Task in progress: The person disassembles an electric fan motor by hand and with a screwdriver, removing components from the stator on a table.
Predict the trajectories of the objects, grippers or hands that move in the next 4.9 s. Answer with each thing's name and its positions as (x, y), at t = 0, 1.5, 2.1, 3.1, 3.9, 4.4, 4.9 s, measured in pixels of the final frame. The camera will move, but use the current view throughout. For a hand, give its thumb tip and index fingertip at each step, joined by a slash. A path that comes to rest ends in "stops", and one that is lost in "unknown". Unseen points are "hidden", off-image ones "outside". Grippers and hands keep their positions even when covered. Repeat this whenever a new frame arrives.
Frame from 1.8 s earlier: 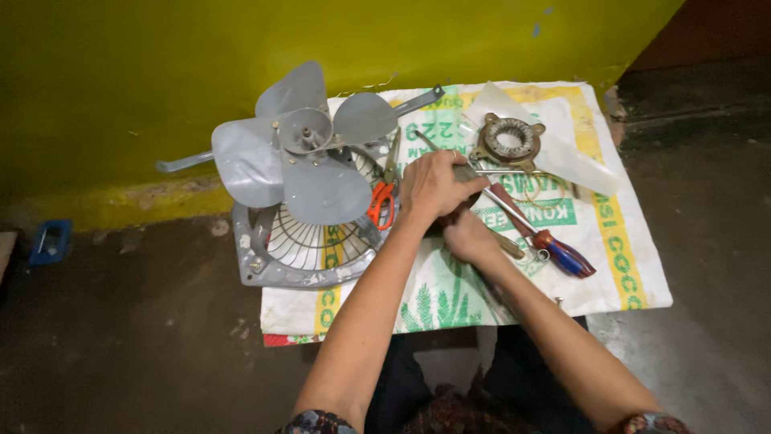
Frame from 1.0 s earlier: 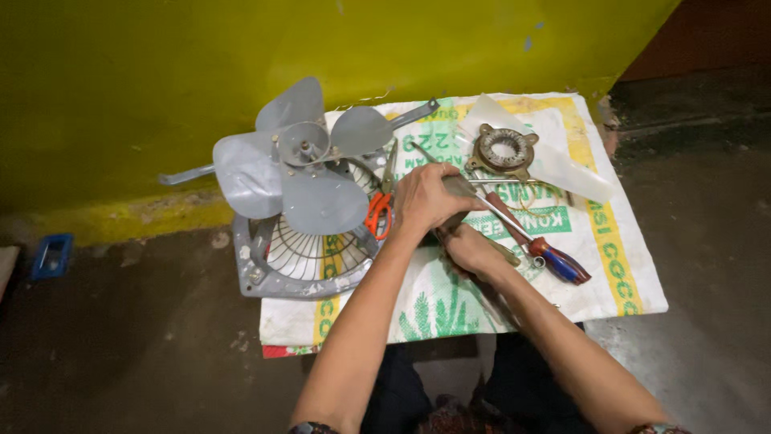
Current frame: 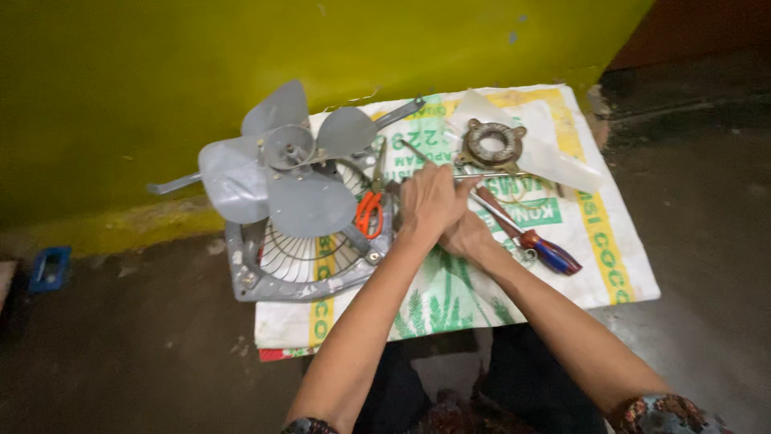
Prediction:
round motor stator housing: (441, 217) (444, 209) (428, 201) (434, 207) (430, 204) stops
long flat metal file: hidden hidden hidden (514, 236) (494, 241) (481, 244) (458, 228)
left hand: (470, 185)/(443, 184) (465, 175)/(436, 170) (443, 194)/(400, 150) (463, 186)/(439, 165) (445, 175)/(428, 167) (441, 172)/(422, 166) (436, 167)/(420, 164)
right hand: (435, 231)/(441, 224) (441, 228)/(451, 232) (436, 213)/(448, 216) (458, 231)/(449, 207) (438, 226)/(434, 220) (444, 234)/(440, 222) (463, 238)/(460, 229)

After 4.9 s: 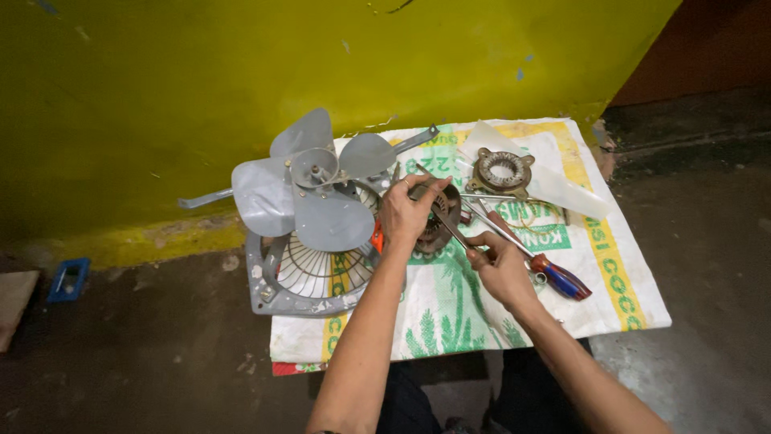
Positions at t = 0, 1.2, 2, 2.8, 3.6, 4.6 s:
round motor stator housing: (434, 217) (431, 213) (419, 210) (420, 209) (440, 233) (443, 249)
long flat metal file: (464, 242) (462, 232) (459, 235) (462, 240) (505, 223) (457, 240)
red-handled wire brush: hidden hidden hidden hidden (421, 193) (440, 200)
left hand: (445, 183)/(429, 181) (433, 175)/(419, 178) (411, 173)/(400, 180) (413, 173)/(399, 177) (428, 199)/(423, 202) (420, 222)/(414, 227)
right hand: (469, 251)/(466, 243) (470, 249)/(468, 231) (464, 252)/(461, 238) (468, 253)/(464, 239) (498, 234)/(502, 218) (444, 195)/(447, 191)

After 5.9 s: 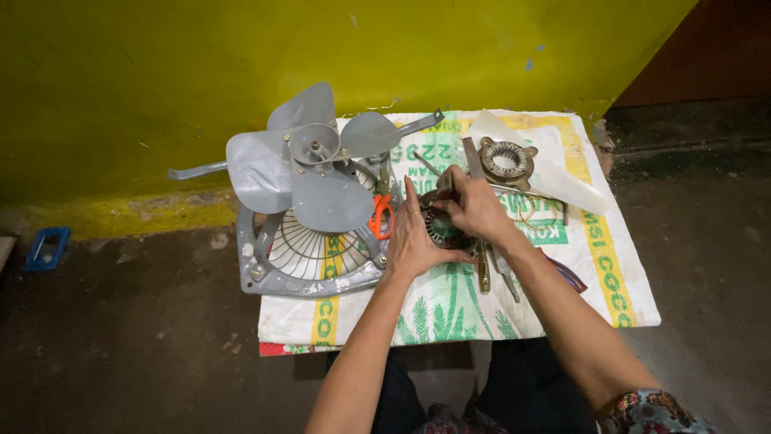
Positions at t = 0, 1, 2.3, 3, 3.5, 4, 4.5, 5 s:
round motor stator housing: (443, 224) (438, 221) (449, 222) (445, 216) (449, 208) (443, 212) (445, 214) (441, 209)
red-handled wire brush: (451, 195) (443, 210) (473, 180) (504, 169) (553, 156) (498, 182) (501, 184) (496, 189)
left hand: (471, 262)/(398, 178) (465, 252)/(392, 178) (473, 258)/(402, 177) (477, 256)/(458, 237) (434, 188)/(431, 199) (409, 179)/(409, 178) (435, 181)/(414, 192) (430, 182)/(414, 186)
right hand: (439, 202)/(446, 185) (445, 224)/(444, 206) (477, 200)/(473, 182) (494, 174)/(503, 168) (539, 156)/(548, 149) (478, 192)/(489, 181) (486, 191)/(496, 183) (480, 198)/(490, 186)

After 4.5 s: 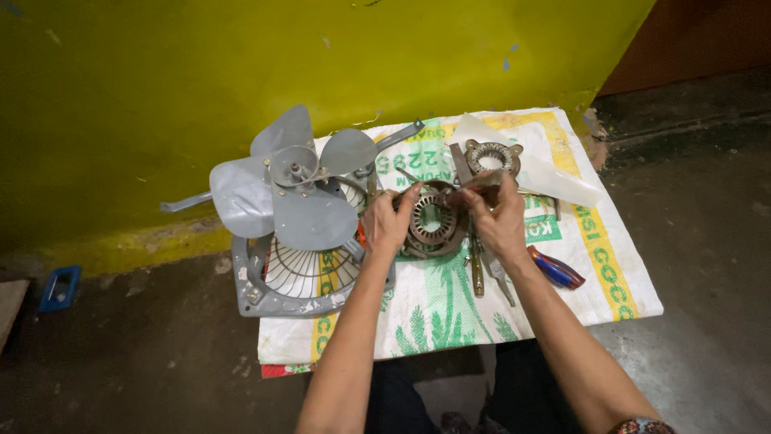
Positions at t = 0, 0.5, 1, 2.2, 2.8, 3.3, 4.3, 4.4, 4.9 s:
red-handled wire brush: (479, 184) (473, 191) (457, 204) (434, 205) (473, 155) (465, 187) stops
brass-handled knife: (476, 268) (476, 268) (476, 268) (476, 268) (476, 268) (461, 260) (444, 258) (442, 260) (439, 250)
left hand: (418, 188)/(400, 201) (414, 190)/(400, 195) (412, 189)/(400, 194) (412, 184)/(400, 197) (406, 200)/(399, 193) (401, 198)/(396, 186) (404, 197)/(399, 186) stops
right hand: (468, 193)/(477, 184) (462, 201)/(470, 188) (451, 214)/(453, 200) (429, 212)/(429, 197) (465, 159)/(480, 151) (461, 277)/(480, 266) (475, 266)/(473, 253) (473, 270)/(468, 256) (452, 257)/(454, 248)

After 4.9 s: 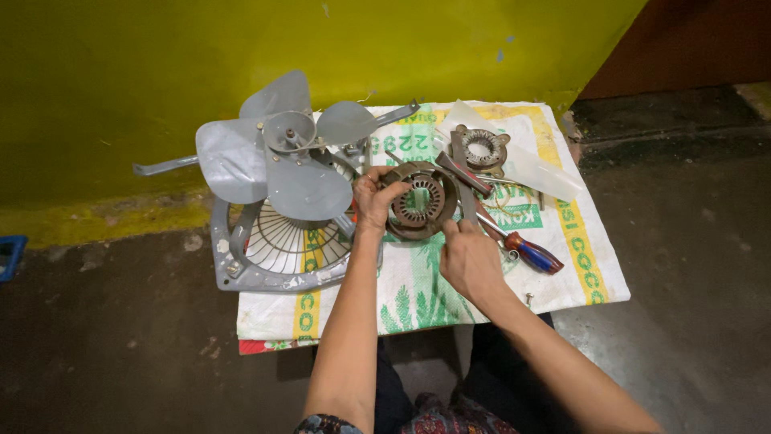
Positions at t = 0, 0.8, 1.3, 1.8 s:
left hand: (406, 186)/(399, 172) (441, 187)/(417, 166) (438, 184)/(413, 166) (448, 172)/(414, 173)

